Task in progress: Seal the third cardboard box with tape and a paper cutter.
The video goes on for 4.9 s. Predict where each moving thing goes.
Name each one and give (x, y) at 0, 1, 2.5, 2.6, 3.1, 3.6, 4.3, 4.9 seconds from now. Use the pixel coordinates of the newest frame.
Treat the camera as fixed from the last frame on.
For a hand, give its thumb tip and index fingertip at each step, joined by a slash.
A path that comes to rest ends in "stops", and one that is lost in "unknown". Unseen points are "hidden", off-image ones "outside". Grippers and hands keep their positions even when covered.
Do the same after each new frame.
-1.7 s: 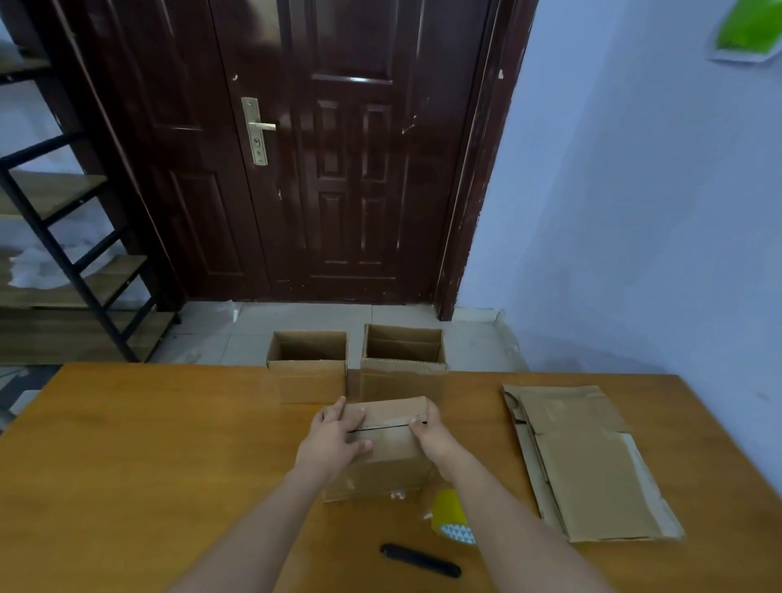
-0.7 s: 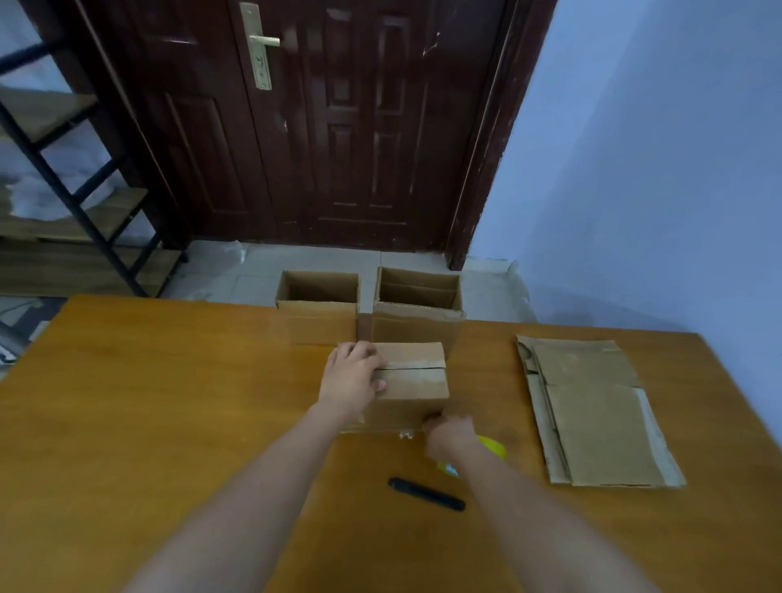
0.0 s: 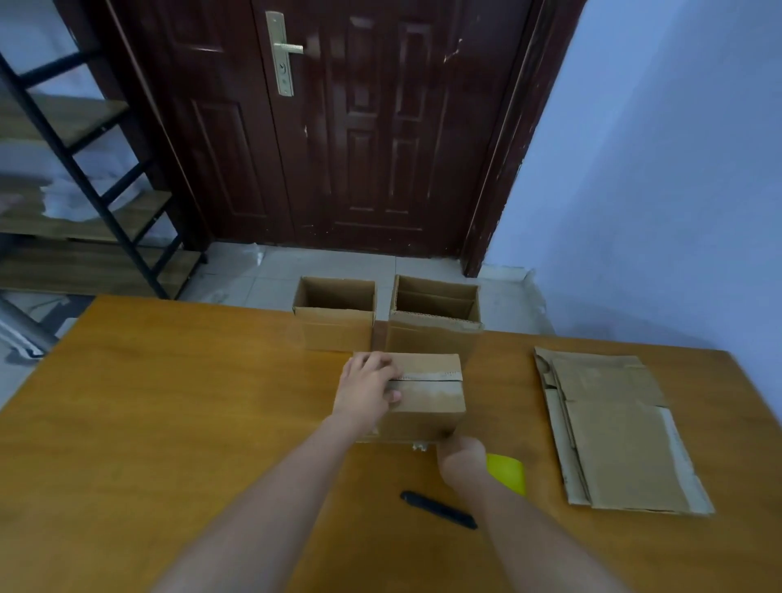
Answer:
yellow tape roll: (501, 476) (444, 394) (479, 383) (495, 383) (490, 381) (544, 368) (526, 364) (510, 367)
left hand: (400, 385)/(403, 363) (381, 378)/(393, 381) (364, 363)/(374, 369) (369, 363)/(377, 369) (351, 365)/(364, 376) (351, 366)/(366, 367) (349, 359)/(364, 371) (339, 361)/(353, 369)
right hand: (454, 458)/(449, 456) (404, 359)/(407, 358) (418, 355)/(450, 346) (433, 361)/(469, 351) (464, 370)/(460, 359) (478, 357)/(504, 339) (466, 342)/(489, 342) (453, 348)/(480, 356)

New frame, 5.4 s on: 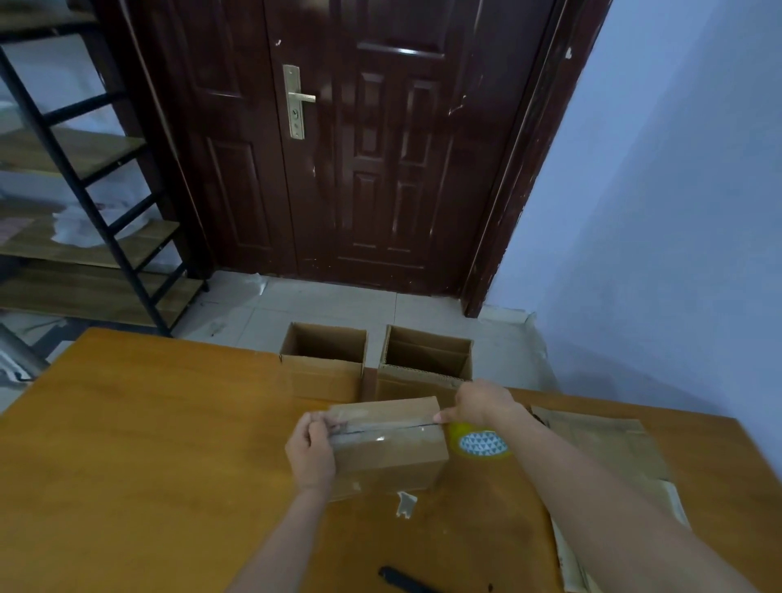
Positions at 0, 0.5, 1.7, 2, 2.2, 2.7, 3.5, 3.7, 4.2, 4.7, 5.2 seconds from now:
small brown cardboard box: (385, 446) (386, 446) (385, 444) (385, 445) (396, 448) (393, 448) (390, 445) (381, 446) (376, 458) (376, 457) (371, 467)
yellow tape roll: (481, 439) (479, 437) (475, 443) (474, 445) (477, 448) (484, 425) (473, 448) (470, 459) (465, 478) (466, 479) (482, 497)
left hand: (317, 423)/(332, 432) (316, 419)/(329, 435) (328, 433)/(316, 450) (310, 441)/(303, 446) (383, 419)/(377, 395) (422, 447)/(394, 393) (418, 449)/(403, 398) (404, 449)/(390, 421) (430, 437)/(389, 405) (434, 443)/(395, 401) (428, 466)/(390, 441)
right hand: (431, 415)/(464, 411) (430, 417)/(462, 408) (433, 418)/(461, 410) (433, 417)/(462, 416) (434, 420)/(462, 418) (427, 396)/(460, 395) (434, 424)/(453, 429) (430, 432)/(451, 444) (444, 456)/(449, 450) (452, 468)/(463, 465) (453, 471)/(472, 465)

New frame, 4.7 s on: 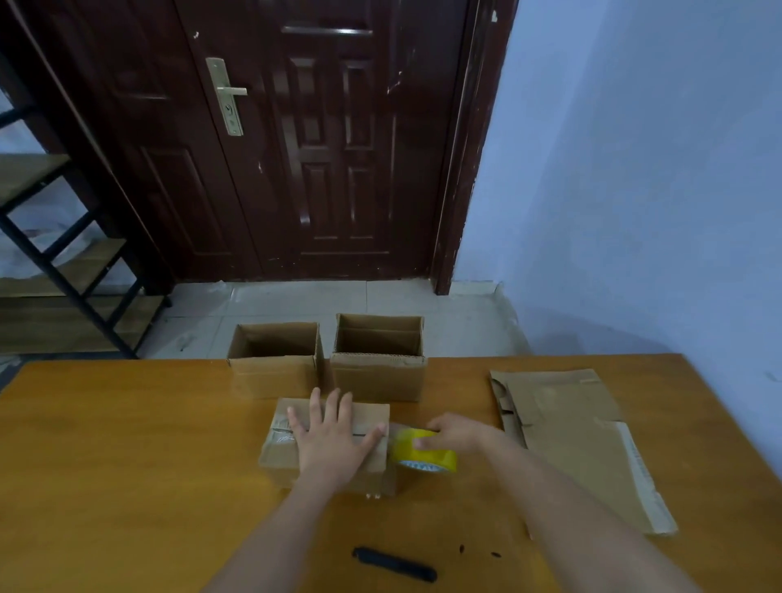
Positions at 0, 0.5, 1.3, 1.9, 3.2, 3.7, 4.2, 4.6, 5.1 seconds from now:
small brown cardboard box: (330, 445) (330, 456) (333, 464) (327, 466) (328, 465) (339, 472) (342, 470) (338, 471) (331, 470)
yellow tape roll: (425, 451) (443, 466) (446, 453) (437, 465) (441, 465) (441, 465) (441, 465) (441, 465) (419, 465)
black paper cutter: (395, 564) (395, 564) (395, 564) (395, 564) (400, 556) (444, 506) (422, 518) (392, 560) (392, 561)
left hand: (381, 422)/(348, 387) (384, 445)/(350, 427) (391, 484)/(364, 407) (382, 496)/(366, 421) (390, 488)/(406, 443) (382, 500)/(417, 436) (383, 498)/(423, 436) (382, 500)/(421, 429) (385, 499)/(404, 417)
right hand: (410, 443)/(424, 438) (412, 446)/(434, 437) (421, 439)/(439, 428) (410, 446)/(427, 432) (417, 567)/(417, 547) (446, 508)/(461, 530) (425, 519)/(438, 531) (409, 567)/(402, 565) (426, 453)/(428, 467)

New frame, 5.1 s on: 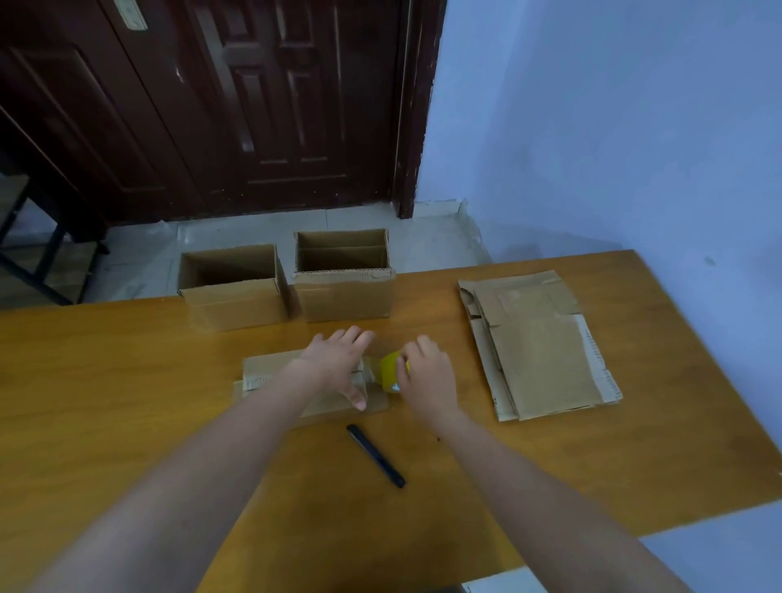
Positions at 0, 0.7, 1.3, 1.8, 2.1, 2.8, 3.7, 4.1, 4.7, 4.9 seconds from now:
yellow tape roll: (395, 372) (401, 375) (407, 383) (463, 405) (439, 412) (443, 418) (435, 417) stops
left hand: (364, 404)/(377, 329) (358, 403)/(367, 369) (356, 391)/(365, 390) (360, 391)/(371, 371) (359, 394)/(369, 375) (348, 387)/(346, 332) (267, 373)/(234, 373) (242, 373)/(249, 390) (175, 388)/(199, 416) (198, 399)/(199, 406)
right hand: (401, 359)/(404, 371) (376, 357)/(375, 364) (374, 348)/(389, 359) (410, 430)/(417, 419) (390, 423)/(385, 414) (393, 419)/(385, 407) (317, 359)/(342, 350) (328, 355)/(338, 351) (323, 353)/(325, 372) (301, 363)/(309, 360)

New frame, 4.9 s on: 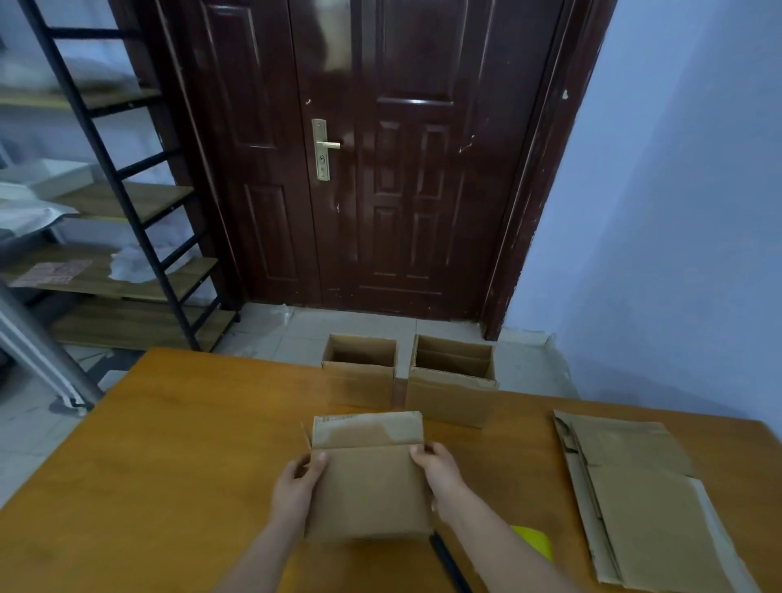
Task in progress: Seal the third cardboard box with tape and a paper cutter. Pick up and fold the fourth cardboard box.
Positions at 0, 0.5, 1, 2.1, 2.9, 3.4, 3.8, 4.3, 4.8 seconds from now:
small brown cardboard box: (369, 479) (349, 451) (343, 430) (319, 417) stops
foldable brown cardboard box: (648, 506) (648, 506) (648, 506) (648, 506) (648, 506) (656, 508) (658, 507) (673, 495) (650, 409)
left hand: (325, 453)/(319, 461) (300, 436)/(300, 438) (299, 406)/(293, 407) (432, 455)/(424, 436) (620, 490)/(603, 445) (662, 529)/(615, 493) (647, 490)/(622, 479) (662, 485)/(669, 486) (629, 368)/(628, 358)
right hand: (410, 446)/(413, 446) (389, 459)/(396, 433) (375, 436)/(387, 414) (526, 459)/(532, 448) (690, 514)/(689, 493) (693, 519)/(721, 501) (697, 505)/(700, 506) (678, 488)/(672, 496) (708, 407)/(712, 387)

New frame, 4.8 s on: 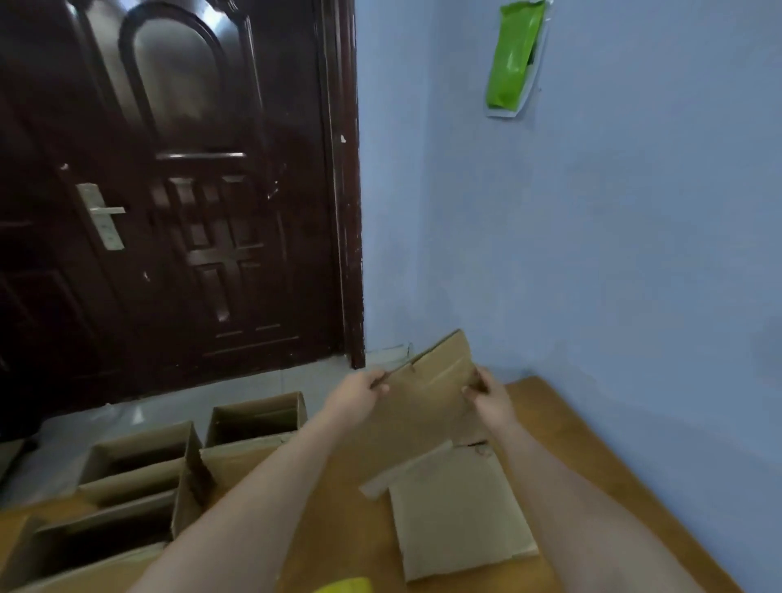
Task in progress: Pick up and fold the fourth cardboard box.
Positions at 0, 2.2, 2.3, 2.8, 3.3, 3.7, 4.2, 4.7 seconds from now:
foldable brown cardboard box: (418, 411) (287, 522) (287, 523) (285, 529) (287, 523) (283, 522) (286, 522) (292, 528)
left hand: (382, 383)/(386, 373) (202, 529)/(227, 530) (197, 530)/(226, 534) (212, 522)/(226, 492) (239, 495)/(245, 473) (231, 497)/(235, 500) (257, 517)/(252, 502) (249, 537)/(242, 500)
right hand: (460, 391)/(463, 373) (350, 477)/(350, 486) (351, 474)/(353, 484) (326, 484)/(349, 457) (317, 500)/(340, 454) (310, 495)/(330, 461) (313, 506)/(329, 470) (333, 482)/(339, 474)

